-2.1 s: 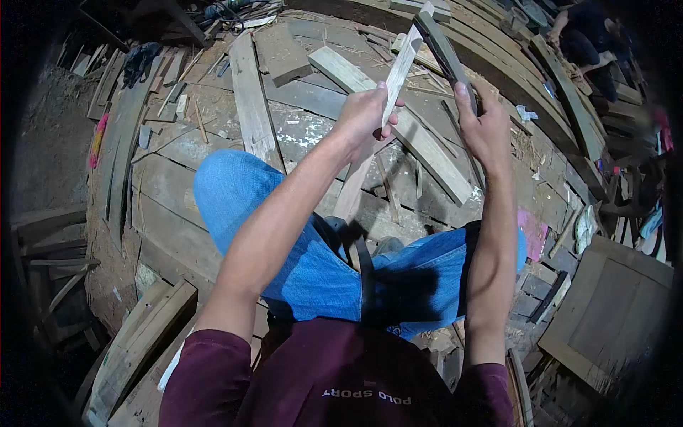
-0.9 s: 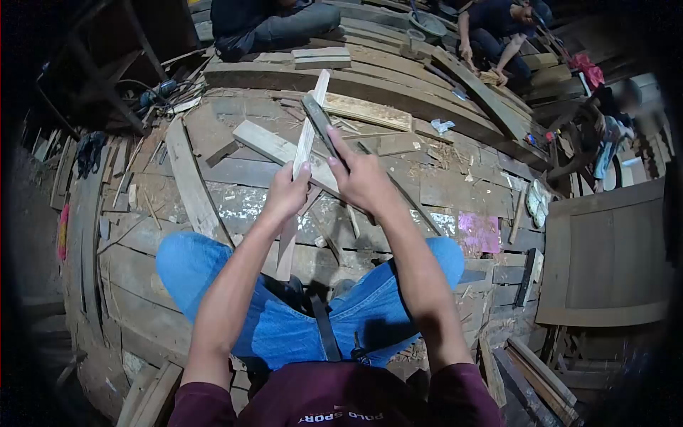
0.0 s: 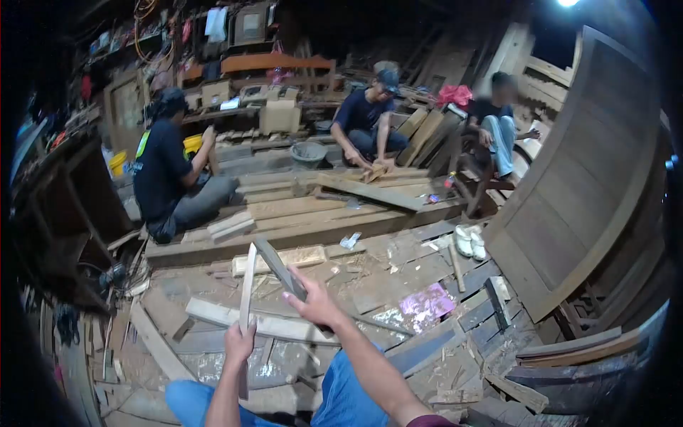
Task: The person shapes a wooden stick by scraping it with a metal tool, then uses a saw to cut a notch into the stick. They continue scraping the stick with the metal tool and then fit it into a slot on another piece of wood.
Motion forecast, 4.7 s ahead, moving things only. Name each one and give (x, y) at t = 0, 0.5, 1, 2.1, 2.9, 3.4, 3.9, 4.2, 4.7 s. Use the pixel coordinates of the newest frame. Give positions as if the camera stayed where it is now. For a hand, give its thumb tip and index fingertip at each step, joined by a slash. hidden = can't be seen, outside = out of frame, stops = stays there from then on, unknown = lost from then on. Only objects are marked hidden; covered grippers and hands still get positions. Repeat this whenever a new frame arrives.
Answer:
thin pale wooden stick: (244, 316) (301, 310) (318, 300) (284, 271) (294, 268) (324, 289) (315, 297) (313, 300) (314, 305)
long dark flat file: (282, 271) (382, 300) (367, 305) (334, 262) (323, 306) (333, 309) (334, 307) (343, 277) (339, 259)
left hand: (253, 323)/(249, 326) (304, 320)/(293, 327) (316, 314)/(314, 314) (281, 285)/(289, 296) (289, 294)/(301, 306) (313, 312)/(324, 324) (306, 309)/(317, 314) (310, 309)/(315, 314) (304, 317)/(314, 327)
right hand: (287, 296)/(292, 263) (377, 311)/(375, 309) (365, 314)/(366, 307) (333, 287)/(342, 269) (330, 328)/(337, 307) (343, 326)/(346, 305) (342, 324)/(336, 298) (357, 303)/(351, 278) (353, 282)/(353, 257)

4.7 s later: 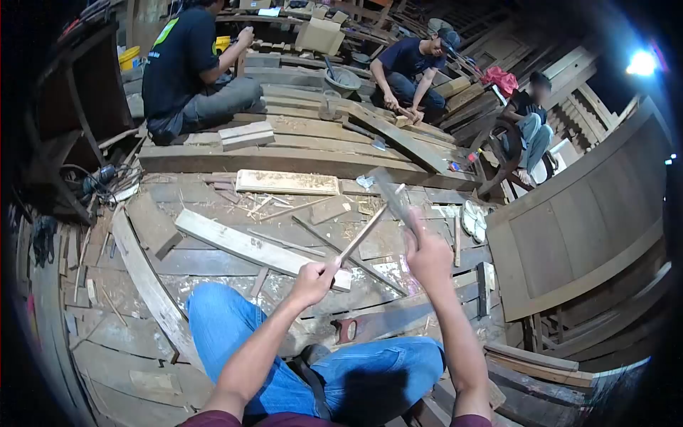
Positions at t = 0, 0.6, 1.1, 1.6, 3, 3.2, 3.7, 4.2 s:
thin pale wooden stick: (349, 250) (319, 256) (306, 252) (298, 263) (308, 272) stops
long dark flat file: (398, 206) (383, 199) (350, 202) (332, 207) (328, 246) (332, 247) (335, 248) (346, 239)
left hand: (337, 262)/(341, 274) (310, 252)/(309, 287) (300, 247)/(300, 282) (296, 247)/(297, 278) (307, 255)/(310, 283) (311, 256)/(317, 284) (311, 255)/(319, 281) (313, 250)/(321, 278)
right hand: (407, 235)/(415, 208) (386, 234)/(395, 204) (356, 241)/(355, 213) (340, 241)/(343, 216) (348, 271)/(355, 258) (351, 272)/(358, 259) (357, 270)/(361, 256) (362, 265)/(368, 254)

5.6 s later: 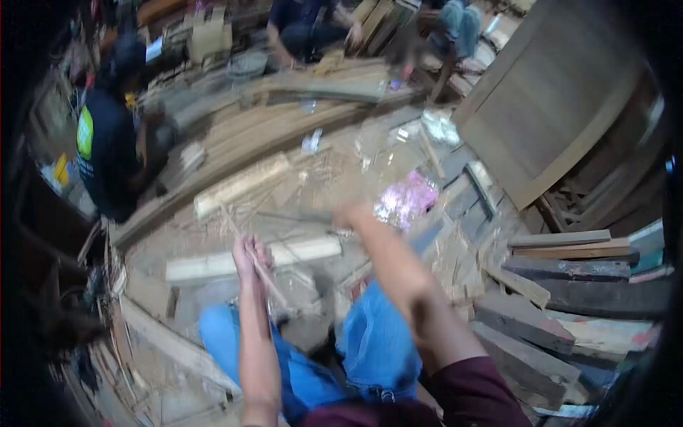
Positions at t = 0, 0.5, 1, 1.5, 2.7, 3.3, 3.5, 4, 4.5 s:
thin pale wooden stick: (254, 258) hidden hidden hidden (239, 257) (260, 251) (263, 253) (266, 251) (264, 247)
long dark flat file: (318, 217) hidden hidden hidden (336, 220) (302, 203) (296, 196) (318, 196) (312, 199)
left hand: (242, 232)/(253, 243) (238, 322)/(250, 332) (248, 349)/(259, 357) (246, 343)/(256, 352) (222, 243)/(248, 252) (260, 240)/(267, 249) (268, 241)/(272, 250) (274, 243)/(275, 249) (273, 240)/(271, 243)
right hand: (340, 224)/(338, 217) (343, 221)/(350, 213) (343, 219)/(352, 212) (339, 224)/(348, 215) (355, 226)/(358, 217) (325, 218)/(326, 205) (322, 212)/(324, 198) (339, 211)/(339, 197) (333, 214)/(336, 199)

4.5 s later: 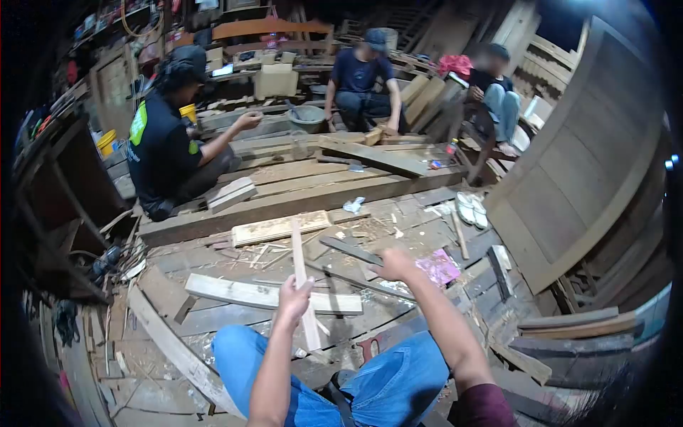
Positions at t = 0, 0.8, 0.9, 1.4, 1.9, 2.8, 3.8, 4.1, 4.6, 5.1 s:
thin pale wooden stick: (302, 282) (306, 285) (306, 286) (314, 282) (313, 280) (318, 282) (323, 271) (330, 267) (326, 280) (325, 281)
long dark flat file: (354, 252) (333, 244) (332, 245) (334, 249) (328, 249) (329, 251) (342, 264) (351, 260) (352, 258) (347, 261)
left hand: (312, 278)/(309, 280) (318, 280)/(314, 277) (318, 281)/(315, 278) (320, 281)/(327, 281) (316, 281)/(327, 274) (322, 282)/(330, 275) (325, 273)/(332, 277) (332, 264)/(339, 270) (336, 283)/(338, 282) (338, 286)/(333, 281)
right hand: (370, 269)/(374, 257) (352, 262)/(355, 248) (351, 264)/(354, 250) (351, 267)/(355, 256) (350, 270)/(359, 263) (348, 273)/(353, 259) (365, 283)/(368, 265) (374, 283)/(377, 268) (375, 278)/(381, 268) (364, 282)/(367, 271)

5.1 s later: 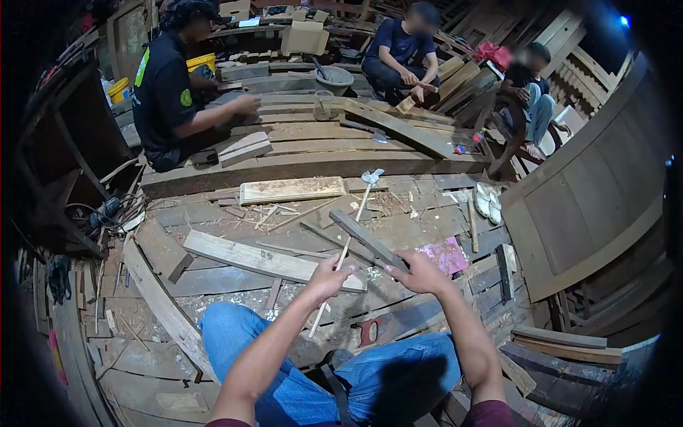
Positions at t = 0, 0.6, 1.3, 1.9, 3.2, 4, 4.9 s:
thin pale wooden stick: (340, 259) (344, 266) (360, 270) (351, 268) (347, 260) (351, 267) (340, 248)
long dark flat file: (369, 241) (362, 250) (390, 228) (392, 231) (384, 242) (415, 214) (383, 230)
left hand: (355, 268)/(349, 260) (353, 272)/(354, 268) (366, 280)/(366, 282) (359, 275)/(360, 277) (355, 270)/(355, 268) (360, 275)/(363, 266) (349, 262)/(345, 245)
right hand: (385, 268)/(389, 255) (381, 281)/(384, 262) (413, 257)/(422, 251) (413, 260)/(419, 255) (406, 269)/(412, 261) (424, 247)/(432, 249) (393, 268)/(402, 249)

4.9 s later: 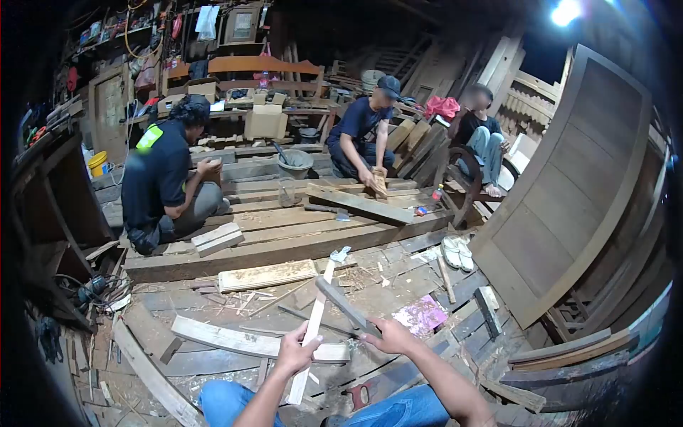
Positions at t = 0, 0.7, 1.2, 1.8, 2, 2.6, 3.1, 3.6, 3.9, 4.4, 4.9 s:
right hand: (362, 338)/(368, 320) (374, 330)/(381, 319) (367, 330)/(375, 322) (365, 330)/(373, 322) (365, 328)/(371, 320) (372, 322)/(379, 314) (375, 323)/(382, 314) (371, 328)/(376, 317) (370, 329)/(378, 317) (367, 327)/(368, 308) (371, 324)/(373, 306)

